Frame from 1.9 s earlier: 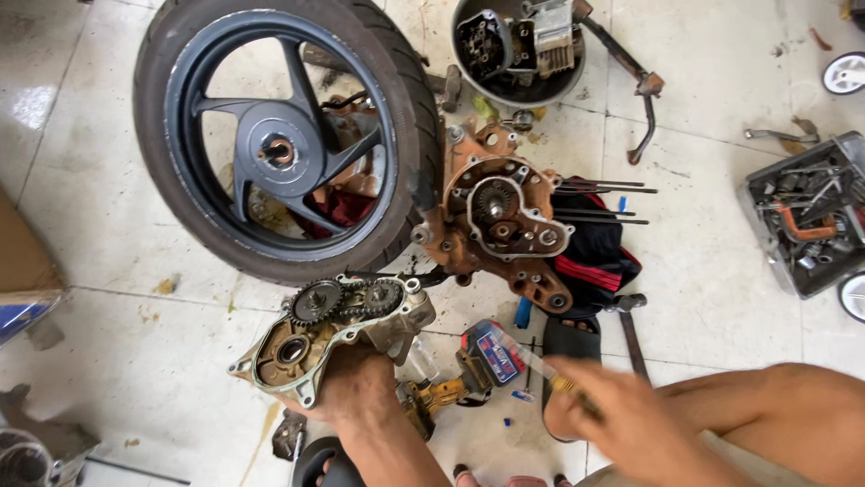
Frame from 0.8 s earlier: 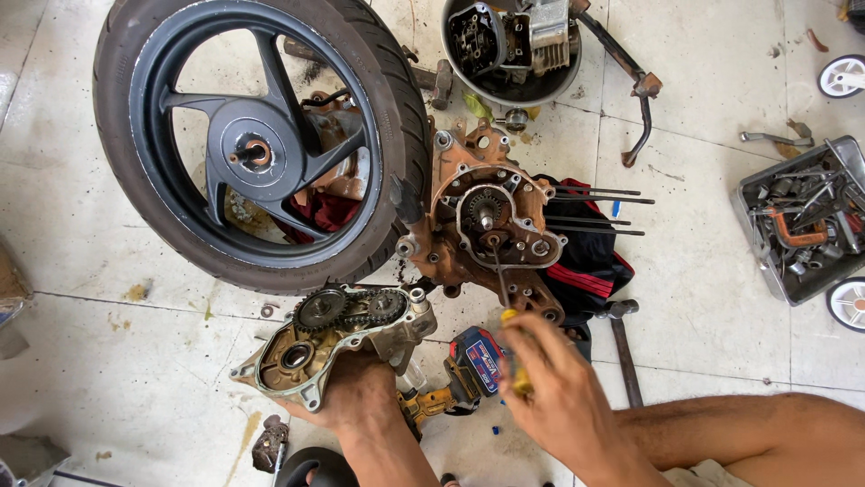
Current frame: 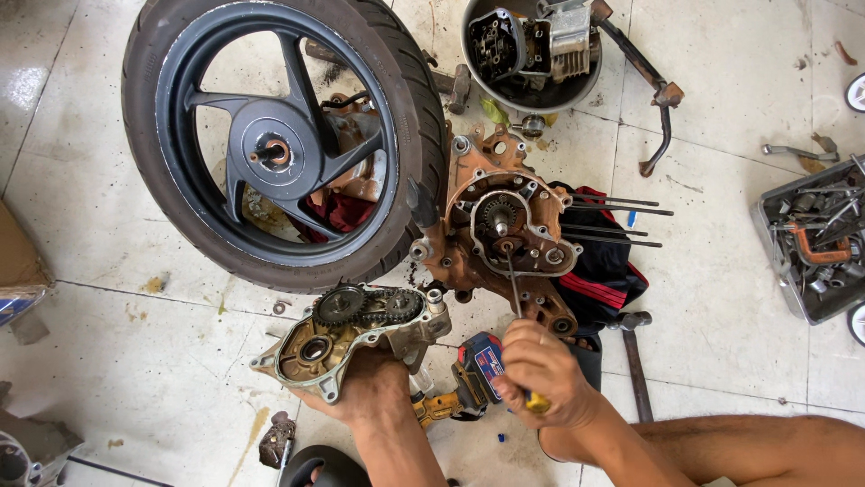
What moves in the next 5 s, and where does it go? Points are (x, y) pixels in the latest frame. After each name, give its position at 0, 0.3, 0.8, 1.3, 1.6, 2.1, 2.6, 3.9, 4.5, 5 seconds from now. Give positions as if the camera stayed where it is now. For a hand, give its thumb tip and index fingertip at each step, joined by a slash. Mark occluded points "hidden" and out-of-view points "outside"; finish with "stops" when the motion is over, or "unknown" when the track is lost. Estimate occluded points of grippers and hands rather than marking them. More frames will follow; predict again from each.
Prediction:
silver engine cover with gears: (354, 335) (352, 337) (355, 336) (355, 344) (423, 348) (539, 386) (557, 395) (558, 425) (529, 421) (551, 377)
yellow and black screwdriver: (520, 325) (555, 322) (559, 327) (489, 398) (451, 468) stops
left hand: (279, 372)/(316, 304) (283, 375)/(306, 313) (278, 372)/(307, 310) (275, 387)/(310, 315) (341, 371)/(399, 327) (451, 376)/(516, 335) (472, 376)/(519, 341) (492, 404)/(527, 374) (464, 405)/(510, 362) (567, 389)/(478, 355)
right hand: (499, 388)/(512, 391) (554, 354)/(546, 362) (557, 360)/(549, 367) (477, 442)/(467, 434) (501, 402)/(501, 399) (564, 339)/(532, 335) (548, 347)/(529, 349) (558, 370)/(537, 370) (532, 371)/(520, 370) (552, 357)/(538, 346)

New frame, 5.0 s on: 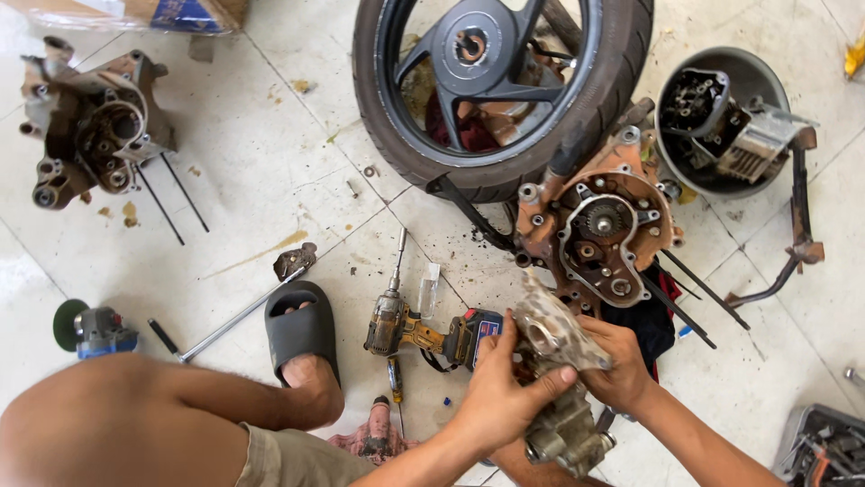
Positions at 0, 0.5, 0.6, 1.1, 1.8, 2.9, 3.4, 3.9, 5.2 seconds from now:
silver engine cover with gears: (557, 372) (553, 374) (546, 372) (542, 371) (526, 379) (556, 380) (564, 391) (564, 388) (602, 288)
left hand: (575, 379)/(507, 316) (581, 404)/(498, 322) (573, 402)/(495, 324) (566, 395)/(513, 318) (532, 409)/(536, 351) (572, 398)/(561, 352) (587, 421)/(562, 358) (576, 412)/(556, 357) (620, 287)/(593, 267)
right hand: (568, 360)/(558, 347) (574, 380)/(552, 348) (562, 376)/(544, 353) (552, 360)/(545, 336) (558, 369)/(562, 353) (596, 362)/(598, 327) (592, 367)/(577, 350) (589, 366)/(577, 350) (593, 377)/(588, 361)

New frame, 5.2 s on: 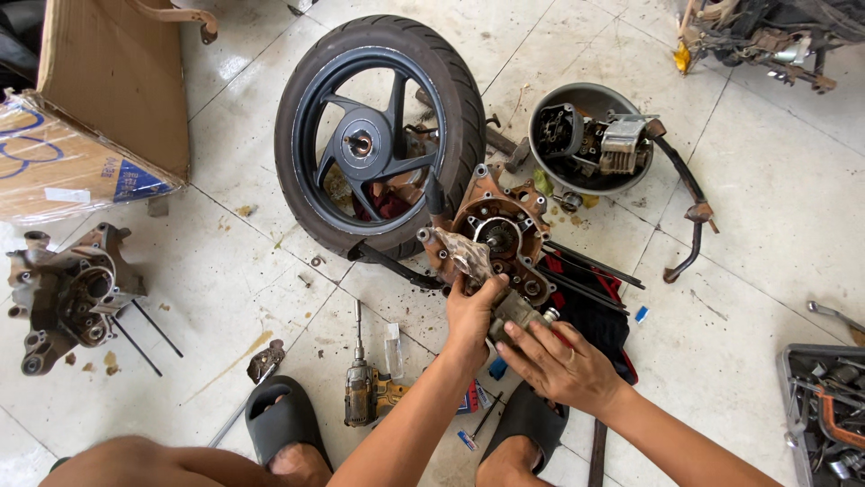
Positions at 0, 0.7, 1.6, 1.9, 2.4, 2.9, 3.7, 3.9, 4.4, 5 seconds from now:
silver engine cover with gears: (495, 288) (495, 293) (519, 298) (523, 299) (511, 277) (503, 269) (514, 273) stops
left hand: (504, 282)/(490, 276) (498, 315)/(487, 309) (556, 280)/(500, 292) (553, 279)/(505, 290) (558, 228)/(534, 240) (465, 259)/(466, 253) (508, 274)/(503, 227) (508, 273)/(507, 230) (506, 272)/(508, 237) (508, 274)/(508, 239)
right hand: (517, 366)/(499, 350) (508, 376)/(484, 364) (507, 363)/(494, 350) (504, 370)/(490, 353) (516, 336)/(509, 323) (516, 332)/(526, 298) (509, 326)/(532, 290) (510, 326)/(534, 287) stops

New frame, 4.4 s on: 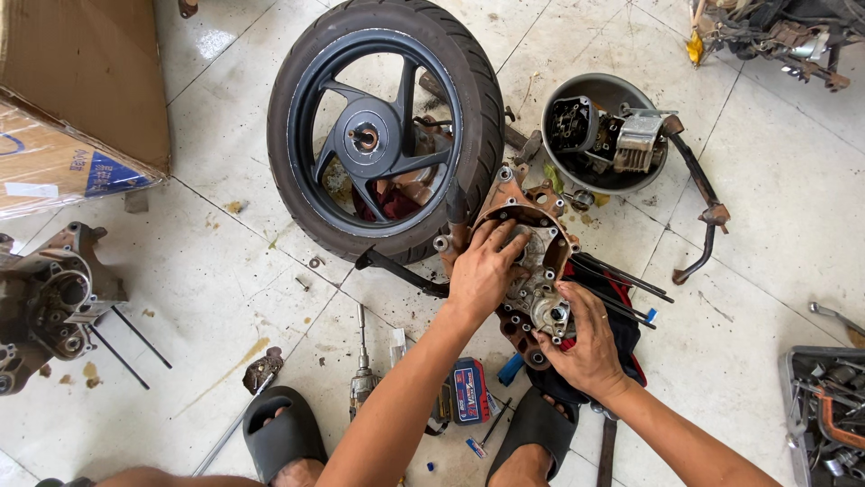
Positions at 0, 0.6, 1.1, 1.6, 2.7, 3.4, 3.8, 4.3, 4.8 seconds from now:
silver engine cover with gears: (538, 281) (537, 280) (536, 281) (536, 283) (536, 281) (542, 282) (525, 303) (519, 317) (549, 294)
left hand: (525, 278)/(528, 241) (527, 280)/(528, 243) (526, 280)/(529, 241) (526, 280)/(528, 243) (517, 283)/(526, 248) (523, 280)/(529, 246) (512, 290)/(501, 237) (503, 274)/(491, 255) (489, 294)/(510, 238)
right hand: (536, 335)/(561, 293) (537, 336)/(562, 292) (537, 335)/(563, 289) (536, 335)/(561, 291) (531, 335)/(559, 293) (543, 357)/(566, 295) (625, 358)/(637, 346) (609, 323)/(596, 306) (604, 305)/(589, 294)

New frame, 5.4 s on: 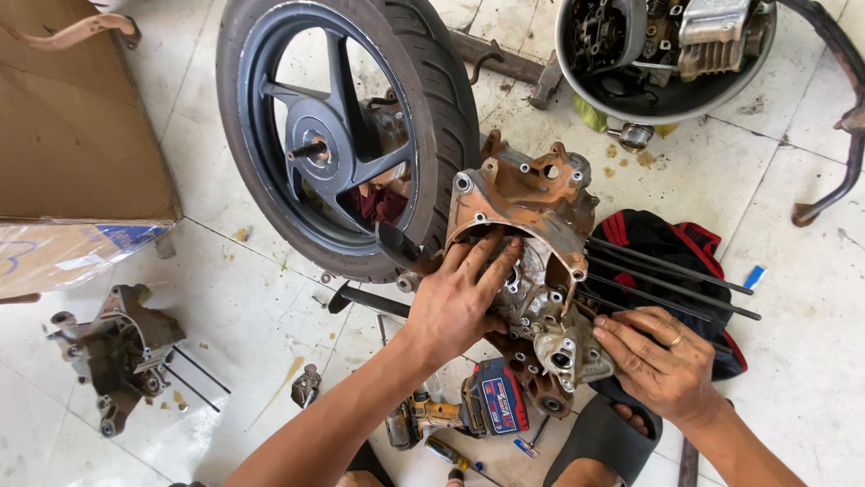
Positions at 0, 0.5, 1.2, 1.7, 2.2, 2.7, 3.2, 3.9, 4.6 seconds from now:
silver engine cover with gears: (547, 318) (548, 320) (550, 312) (555, 308) (555, 307) (559, 299) (562, 292) (571, 295) (567, 300)
ball-peen hammer: (689, 463) (689, 463) (689, 463) (689, 463) (689, 463) (695, 457) outside (468, 451) (468, 423)
left hand: (502, 329)/(515, 246) (482, 303)/(514, 249) (498, 318)/(515, 243) (505, 322)/(518, 242) (503, 327)/(521, 241) (514, 329)/(520, 236) (496, 306)/(521, 230) (509, 293)/(525, 233) (524, 293)/(519, 230)
right hand: (606, 350)/(596, 333) (604, 348)/(595, 334) (613, 341)/(600, 322) (614, 337)/(604, 322) (619, 341)/(600, 317) (682, 443)/(715, 420) outside outside outside/(405, 472)

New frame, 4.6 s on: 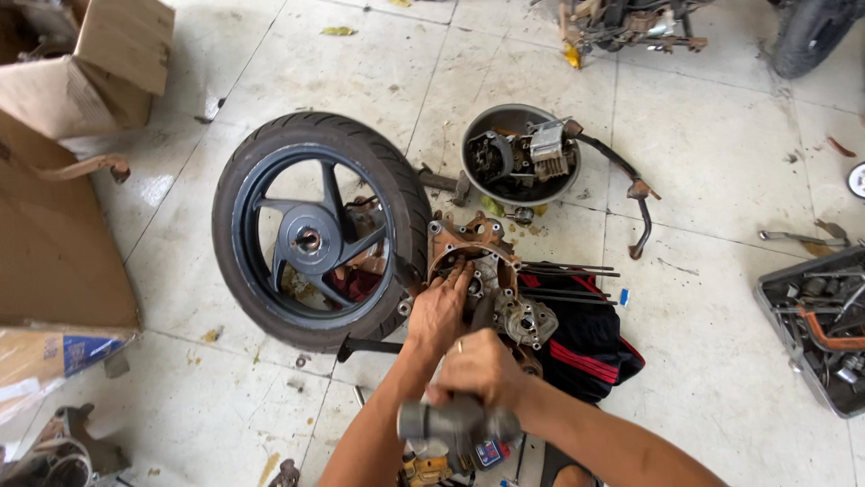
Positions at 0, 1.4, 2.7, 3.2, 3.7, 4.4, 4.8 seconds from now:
silver engine cover with gears: (511, 306) (490, 295) (518, 305) (513, 304) (502, 318) (513, 327) (516, 306)
ball-peen hammer: (470, 379) (522, 311) (492, 400) (518, 393) (689, 357) (618, 343) (666, 349)
left hand: (482, 308)/(469, 266) (462, 306)/(461, 281) (469, 309)/(488, 270) (478, 332)/(482, 270) (479, 349)/(471, 279) (487, 339)/(472, 286) (489, 334)/(486, 266)
right hand: (426, 395)/(440, 398) (494, 295)/(500, 310) (459, 419)/(477, 416) (483, 462)/(506, 472) (655, 360)/(670, 376) (609, 364)/(605, 358) (700, 387)/(726, 391)

